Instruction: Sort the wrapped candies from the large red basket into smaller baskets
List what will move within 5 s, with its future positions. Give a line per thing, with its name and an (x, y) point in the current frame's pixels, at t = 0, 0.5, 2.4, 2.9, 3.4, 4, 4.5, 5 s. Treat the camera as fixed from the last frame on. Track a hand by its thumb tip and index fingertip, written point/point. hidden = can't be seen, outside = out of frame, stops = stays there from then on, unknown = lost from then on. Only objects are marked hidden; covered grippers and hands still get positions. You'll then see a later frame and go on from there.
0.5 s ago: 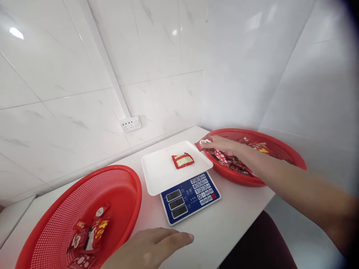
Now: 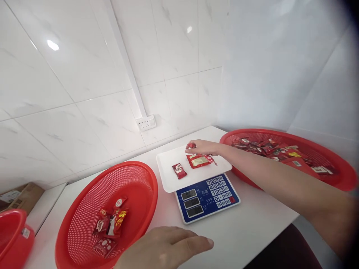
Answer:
small dark brown candy: (192, 146) (188, 169) (188, 169) (188, 169) (188, 169) (188, 169) hidden hidden
pale pink candy packet: hidden hidden hidden (250, 150) (260, 145) (197, 153) (189, 167) (189, 167)
crimson patterned candy packet: hidden hidden hidden hidden hidden (217, 144) (222, 150) (271, 164)
right hand: (184, 155)/(187, 152) (181, 147)/(183, 146) (239, 159)/(240, 158) (244, 149)/(244, 149) (255, 145)/(254, 141) (205, 149)/(208, 151) (213, 151)/(214, 156) (259, 167)/(268, 157)

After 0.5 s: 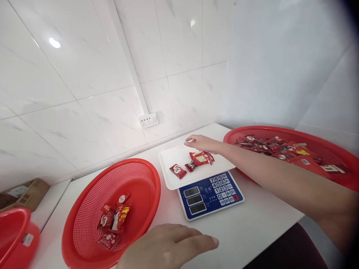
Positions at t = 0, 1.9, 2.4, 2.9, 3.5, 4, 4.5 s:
pale pink candy packet: hidden hidden (255, 146) (267, 142) (200, 149) (193, 163) (193, 163)
crimson patterned candy packet: hidden hidden hidden hidden (221, 140) (227, 147) (278, 161)
right hand: (184, 143)/(186, 142) (244, 156)/(244, 155) (250, 145)/(249, 146) (261, 142)/(261, 138) (209, 145)/(212, 147) (217, 147)/(218, 152) (265, 164)/(275, 153)

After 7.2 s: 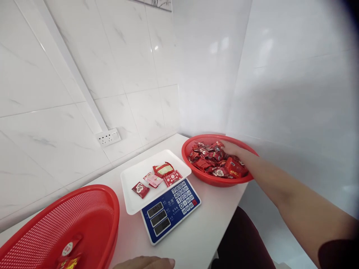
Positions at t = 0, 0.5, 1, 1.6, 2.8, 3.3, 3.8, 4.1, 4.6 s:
small red-orange candy: hidden hidden (201, 145) hidden (160, 187) stops
small orange square candy: hidden hidden hidden hidden hidden hidden (208, 144) (195, 157) (172, 181)
dark red packet with white label: hidden hidden hidden hidden hidden (222, 151) (208, 155) (183, 177) hidden

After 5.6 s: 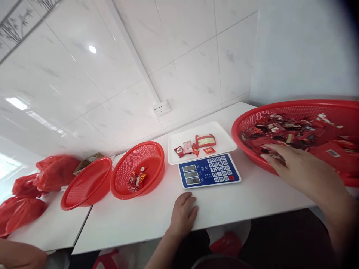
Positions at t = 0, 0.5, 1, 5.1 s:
pale pink candy packet: (187, 147) (187, 147) (187, 147) (180, 141)
left hand: (195, 207)/(196, 198) (180, 182)/(183, 177) (183, 148)/(187, 145) (181, 156)/(183, 146)
right hand: (266, 154)/(264, 151) (262, 156)/(262, 151) (266, 162)/(267, 154) unknown

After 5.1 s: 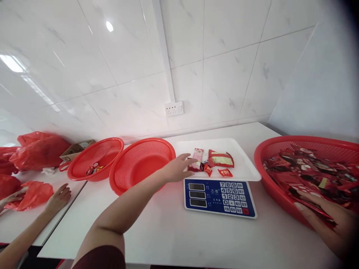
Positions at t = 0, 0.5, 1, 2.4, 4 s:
small red mesh basket: (141, 164) (141, 164) (141, 164) (133, 179) (130, 163)
red packet with pale yellow window: (221, 159) (221, 159) (221, 159) (211, 158) (129, 173)
dark red candy with white logo: (193, 167) (177, 153) (142, 178) (142, 178) hidden
pale pink candy packet: (197, 156) (176, 146) (137, 171) stops
left hand: (192, 172)/(195, 160) (170, 153)/(178, 147) (159, 188)/(166, 179) (144, 211)/(153, 200) (177, 185)/(180, 171)

